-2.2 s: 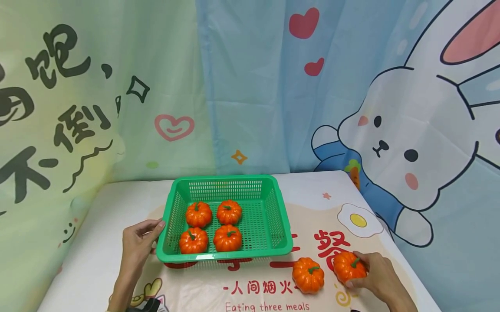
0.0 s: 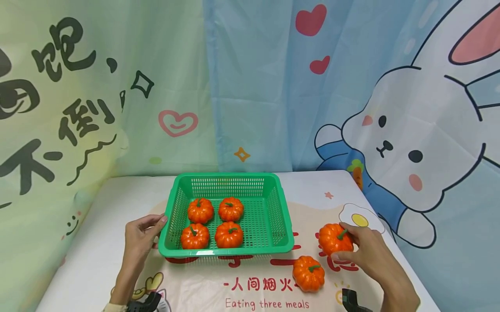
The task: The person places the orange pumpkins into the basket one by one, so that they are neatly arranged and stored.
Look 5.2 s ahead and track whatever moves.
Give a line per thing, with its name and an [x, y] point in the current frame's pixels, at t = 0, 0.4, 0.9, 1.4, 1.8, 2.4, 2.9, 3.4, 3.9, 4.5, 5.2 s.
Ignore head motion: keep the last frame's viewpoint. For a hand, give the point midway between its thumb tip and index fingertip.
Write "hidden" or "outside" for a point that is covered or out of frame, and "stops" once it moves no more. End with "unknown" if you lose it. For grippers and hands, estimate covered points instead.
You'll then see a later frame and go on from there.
small orange pumpkin: [336, 241] [327, 232] [311, 223] [298, 219] [287, 218] [273, 215] [267, 211] [263, 208] [260, 204] [259, 205] [257, 210]
right hand: [338, 237] [329, 229] [312, 220] [299, 216] [289, 214] [276, 212] [269, 210] [265, 209] [263, 204] [263, 204] [261, 208]

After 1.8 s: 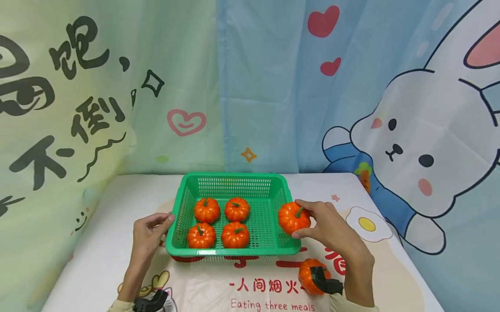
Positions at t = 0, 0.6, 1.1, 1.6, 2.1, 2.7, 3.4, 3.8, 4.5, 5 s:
small orange pumpkin: [295, 219] [280, 216] [274, 212] [269, 209] [267, 205] [266, 206] [264, 211] stops
right hand: [296, 216] [283, 214] [275, 212] [272, 210] [269, 205] [270, 205] [267, 209] [267, 209] [268, 207] [275, 202]

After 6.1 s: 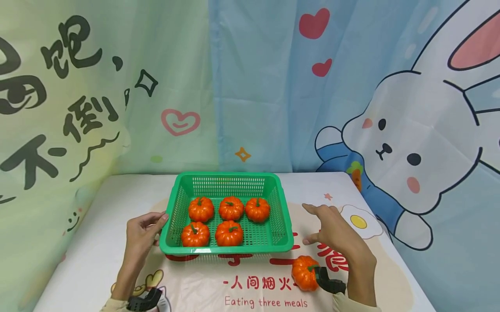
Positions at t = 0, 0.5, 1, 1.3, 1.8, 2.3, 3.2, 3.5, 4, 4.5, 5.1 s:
small orange pumpkin: [307, 273] [307, 273] [307, 273] [307, 273] [307, 273] [307, 273] [311, 266] [313, 261] [315, 256] [313, 249] [301, 239]
right hand: [306, 221] [308, 238] [311, 259] [309, 266] [308, 267] [309, 267] [313, 261] [314, 256] [317, 253] [315, 247] [302, 235]

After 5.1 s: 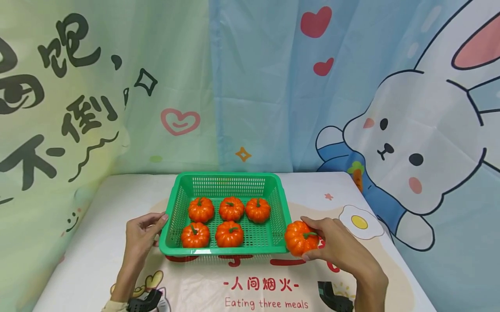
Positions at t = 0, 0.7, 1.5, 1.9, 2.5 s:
small orange pumpkin: [302, 239] [287, 230] [271, 227] [266, 228] [261, 232]
right hand: [303, 237] [289, 225] [274, 221] [268, 231] [267, 237]

